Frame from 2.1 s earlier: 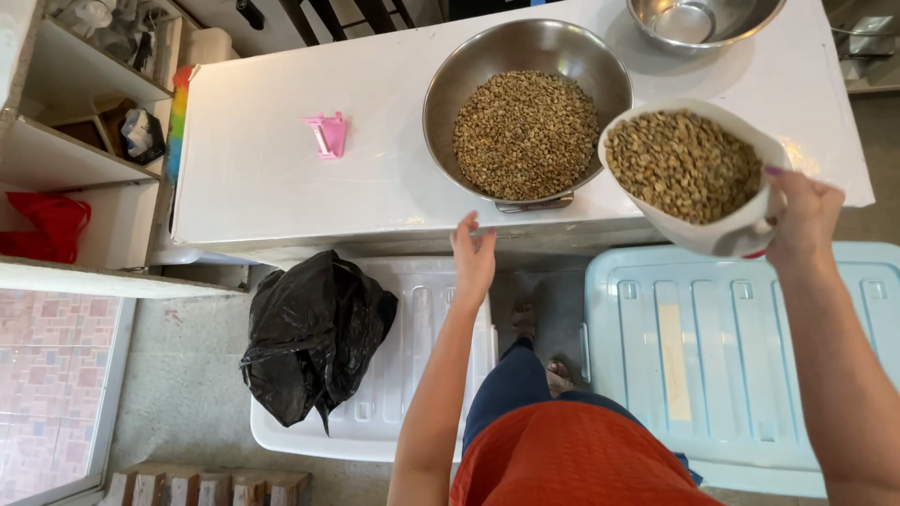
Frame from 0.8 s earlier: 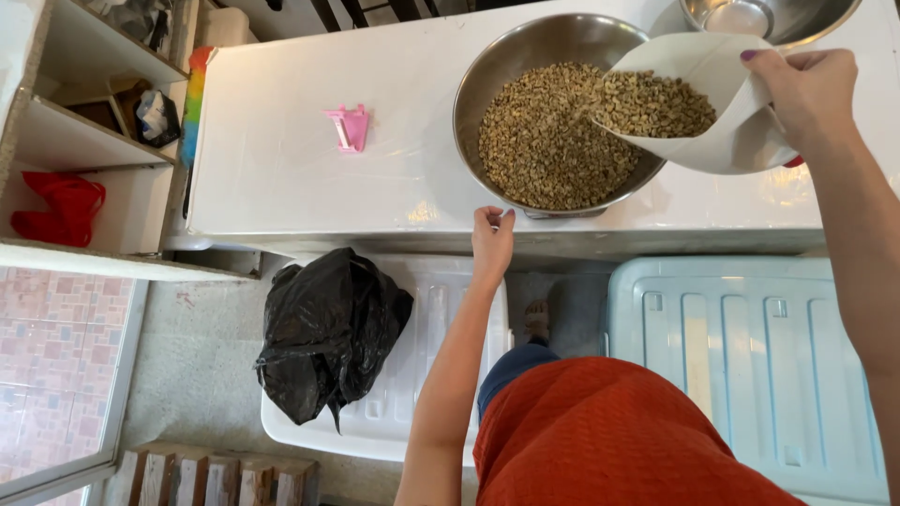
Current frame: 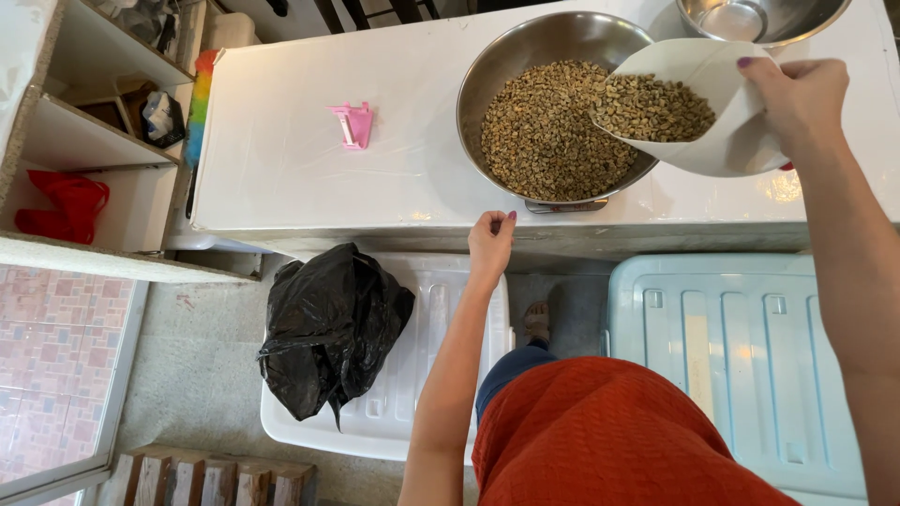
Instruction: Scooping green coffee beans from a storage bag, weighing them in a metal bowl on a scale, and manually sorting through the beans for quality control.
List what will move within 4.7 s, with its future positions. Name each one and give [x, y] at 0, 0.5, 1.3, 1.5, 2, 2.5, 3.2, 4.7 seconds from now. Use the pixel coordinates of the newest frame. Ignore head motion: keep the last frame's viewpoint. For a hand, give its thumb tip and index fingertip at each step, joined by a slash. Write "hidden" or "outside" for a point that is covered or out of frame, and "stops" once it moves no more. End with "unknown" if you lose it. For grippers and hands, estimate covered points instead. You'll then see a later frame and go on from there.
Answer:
white plastic jug scoop with red cap: [695, 107] [689, 108] [658, 83] [673, 81] [695, 119] [697, 136] [679, 105] [677, 107]
left hand: [512, 213]/[510, 225] [529, 133]/[535, 130] [617, 55]/[605, 51] [596, 42]/[599, 31] [589, 95]/[591, 86] [561, 124]/[562, 116] [543, 124]/[552, 116] [543, 122]/[552, 116]
right hand: [747, 63]/[778, 96] [712, 72]/[760, 101] [678, 54]/[698, 70] [719, 55]/[748, 83] [766, 97]/[794, 139] [738, 100]/[777, 140] [726, 76]/[778, 104] [721, 79]/[773, 110]

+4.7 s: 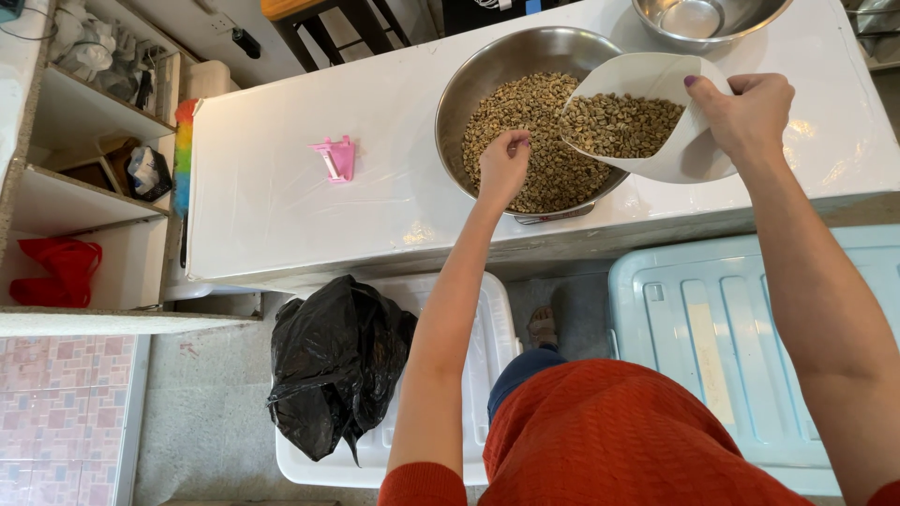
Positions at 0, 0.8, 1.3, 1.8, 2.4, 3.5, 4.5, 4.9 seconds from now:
white plastic jug scoop with red cap: [654, 118] [647, 125] [648, 127] [652, 130] [654, 132] [718, 344] outside outside
left hand: [524, 144]/[532, 136] [564, 146]/[560, 145] [540, 129]/[536, 126] [536, 133]/[533, 141] [541, 134]/[537, 143] [753, 282]/[735, 298] outside outside
right hand: [693, 87]/[748, 113] [684, 92]/[730, 122] [690, 96]/[739, 123] [696, 99]/[752, 125] [702, 104]/[756, 131] [794, 368]/[779, 378] outside outside

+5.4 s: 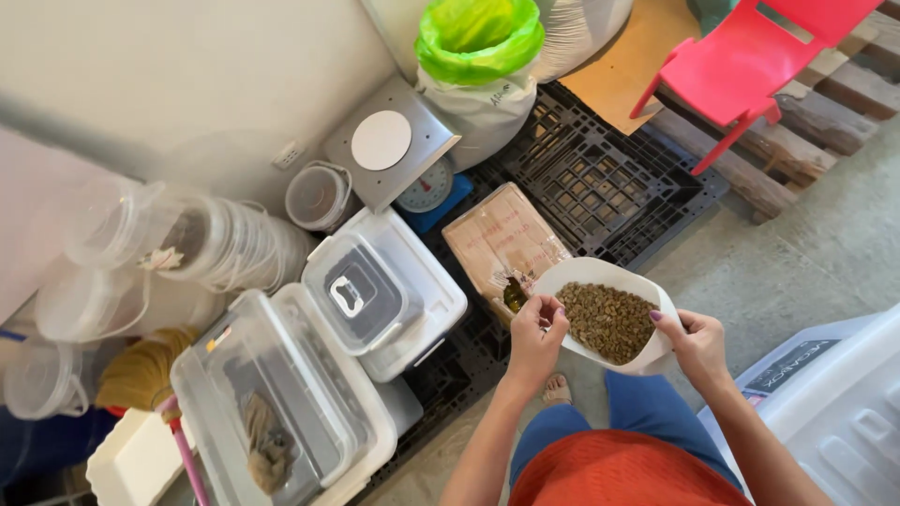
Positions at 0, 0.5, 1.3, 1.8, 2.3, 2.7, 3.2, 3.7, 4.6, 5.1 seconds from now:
white plastic jug scoop with red cap: [609, 315] [662, 195] [573, 61] [499, 35] [487, 51] [487, 51] [487, 51] [487, 51] hidden hidden
left hand: [562, 311]/[562, 315] [633, 161]/[633, 175] [524, 43]/[521, 48] [459, 47]/[436, 34] outside [501, 35]/[521, 44] outside [666, 142]/[668, 153] [644, 417]/[644, 416] outside
right hand: [652, 313]/[656, 330] [715, 169]/[723, 185] [602, 1]/[610, 16] [473, 11]/[485, 9] outside outside outside outside/[665, 26] [604, 439]/[633, 418] outside

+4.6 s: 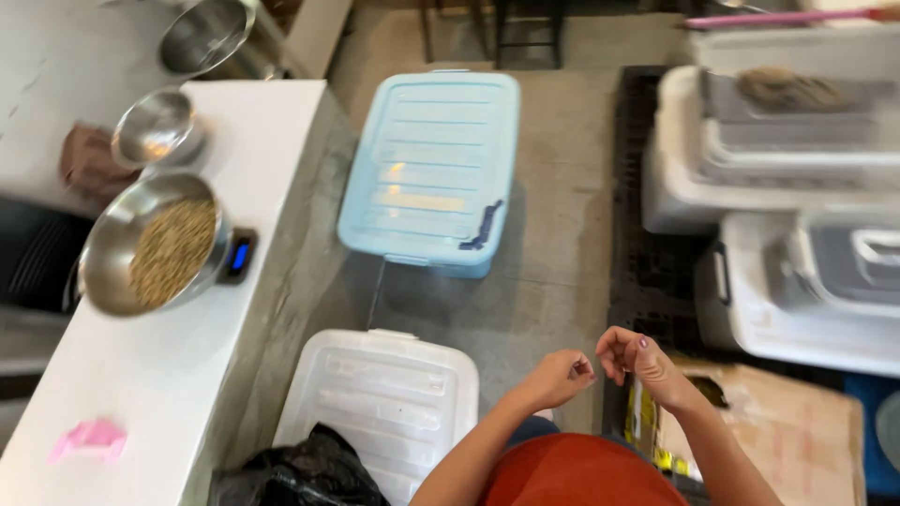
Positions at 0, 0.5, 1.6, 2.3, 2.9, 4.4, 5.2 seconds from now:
large steel bowl of green coffee beans: [155, 245] [155, 245] [155, 245] [192, 209] [231, 129] [216, 122] [226, 127]
left hand: [593, 378]/[589, 379] [495, 285]/[492, 291] [173, 291]/[173, 323] [242, 284]/[228, 287] [250, 198]/[240, 206] [185, 189]/[188, 185] [179, 186]/[178, 186]
right hand: [641, 338]/[613, 371] [501, 245]/[504, 261] [217, 193]/[237, 198] [240, 181]/[232, 172] [290, 133]/[285, 114] [277, 109]/[276, 89] [197, 156]/[209, 140]

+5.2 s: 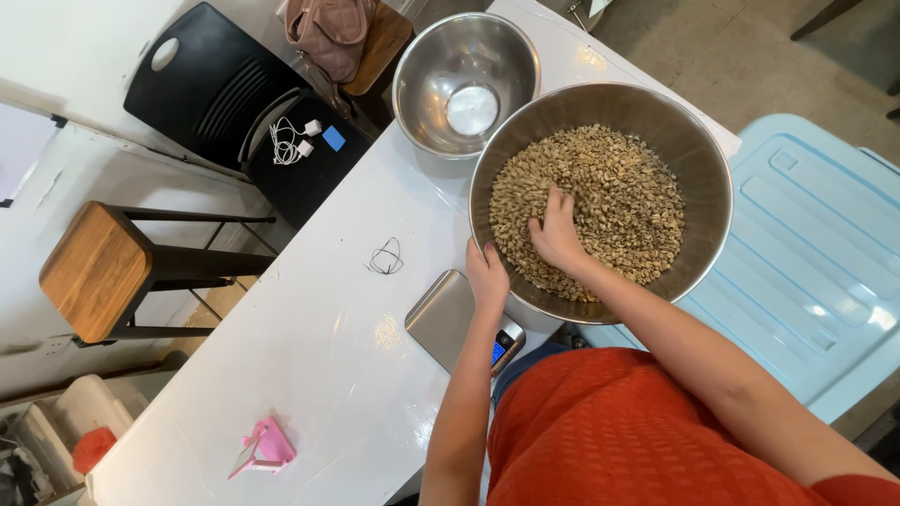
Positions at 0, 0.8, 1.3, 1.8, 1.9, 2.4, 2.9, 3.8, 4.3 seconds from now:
right hand: [533, 220]/[554, 188] [625, 273]/[601, 269] [652, 206]/[618, 210] [613, 189]/[613, 190] [606, 180]/[610, 183] [583, 183]/[596, 199] [592, 181]/[596, 205] [591, 192]/[558, 221] [659, 172]/[665, 182]

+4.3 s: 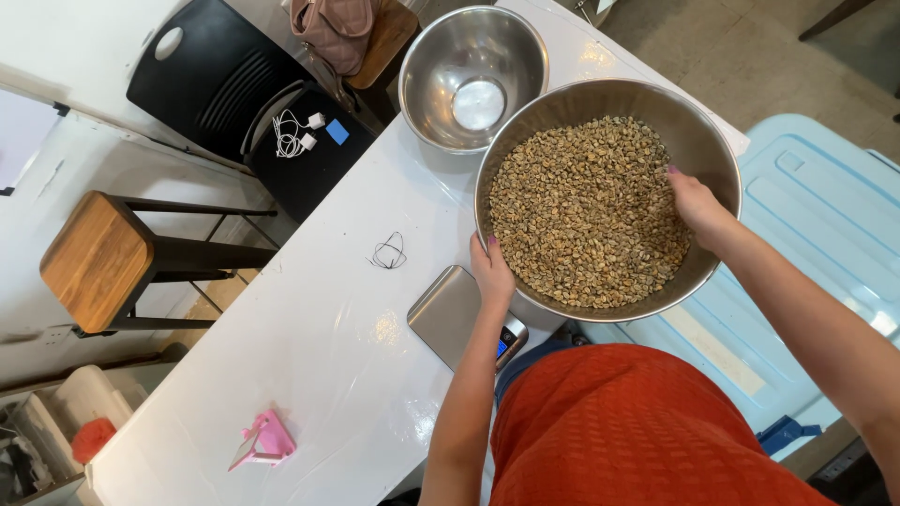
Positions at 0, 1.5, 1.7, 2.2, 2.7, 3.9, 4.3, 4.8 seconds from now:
left hand: [487, 236]/[485, 224] [485, 236]/[484, 225] [485, 237]/[483, 226] [485, 237]/[486, 225] [484, 238]/[488, 226] [485, 235]/[486, 223] [509, 269]/[483, 245] [491, 245]/[485, 211]
right hand: [665, 168]/[671, 178] [596, 199]/[579, 224] [587, 200]/[571, 223] [599, 196]/[586, 195] [623, 246]/[608, 256] [597, 192]/[552, 190] [607, 143]/[582, 159] [654, 167]/[657, 187]

